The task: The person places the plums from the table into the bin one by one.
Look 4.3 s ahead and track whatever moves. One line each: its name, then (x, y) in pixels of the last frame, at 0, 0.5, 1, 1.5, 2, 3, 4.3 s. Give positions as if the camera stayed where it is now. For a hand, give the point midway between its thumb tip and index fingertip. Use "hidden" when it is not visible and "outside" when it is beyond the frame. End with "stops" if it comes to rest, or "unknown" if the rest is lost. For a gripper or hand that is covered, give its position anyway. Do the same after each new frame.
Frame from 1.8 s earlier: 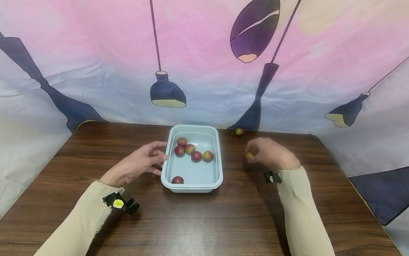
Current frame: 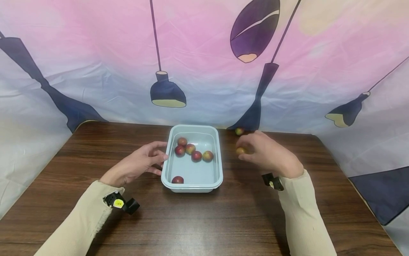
yellow-red plum: (240, 151) (236, 151) (232, 151) (226, 151) (220, 153) (210, 157) (197, 163)
right hand: (233, 154) (229, 154) (224, 155) (218, 154) (213, 156) (202, 161) (189, 167)

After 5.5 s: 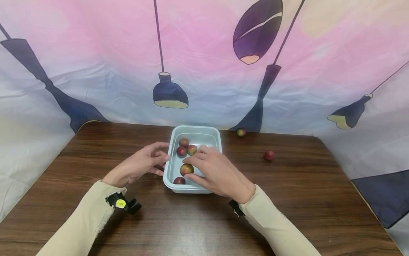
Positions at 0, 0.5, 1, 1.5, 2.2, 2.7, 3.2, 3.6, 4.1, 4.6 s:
yellow-red plum: (187, 170) (181, 172) (201, 182) stops
right hand: (181, 173) (175, 177) (177, 170) (189, 158) (211, 141) (221, 138) (230, 136) (236, 137) (245, 134) (251, 135)

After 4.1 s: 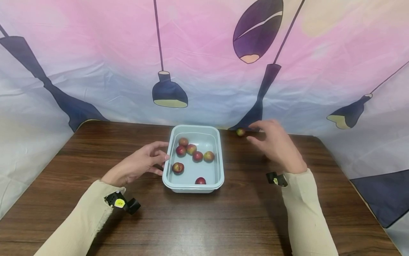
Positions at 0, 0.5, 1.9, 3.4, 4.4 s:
right hand: (244, 134) (250, 135) (262, 143) (261, 156) (256, 153)

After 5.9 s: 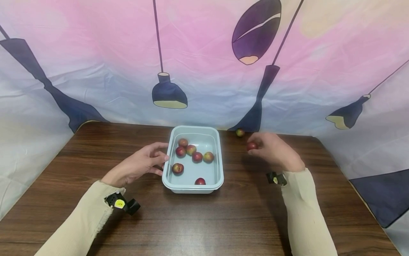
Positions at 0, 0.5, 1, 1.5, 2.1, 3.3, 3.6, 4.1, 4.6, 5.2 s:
red plum: (252, 147) (246, 147) (241, 147) (237, 149) (230, 151) (209, 165) (203, 171) (179, 173) stops
right hand: (243, 150) (238, 152) (233, 152) (228, 153) (221, 157) (202, 169) (196, 175) (201, 169) (214, 153) (223, 142)

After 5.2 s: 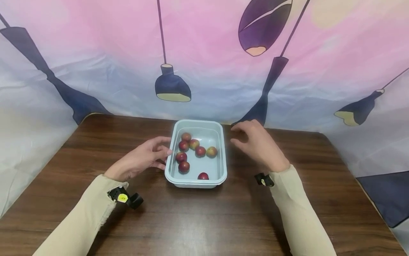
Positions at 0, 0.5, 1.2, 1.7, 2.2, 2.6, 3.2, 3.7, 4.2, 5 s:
yellow-green plum: (244, 127) (244, 127) (244, 127) (243, 128) (245, 131) (245, 131) (243, 129) (242, 128) (239, 128) (234, 133)
right hand: (227, 137) (238, 128) (242, 126) (238, 128) (239, 131) (239, 131) (236, 130) (234, 128) (231, 131) (225, 136)

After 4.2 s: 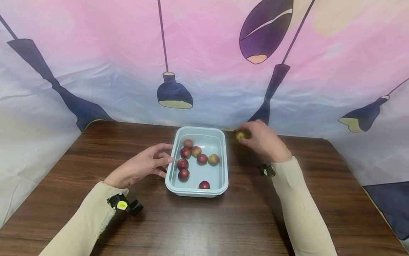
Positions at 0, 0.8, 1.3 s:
yellow-green plum: (240, 136) (235, 141) (229, 146)
right hand: (232, 137) (227, 143) (221, 148)

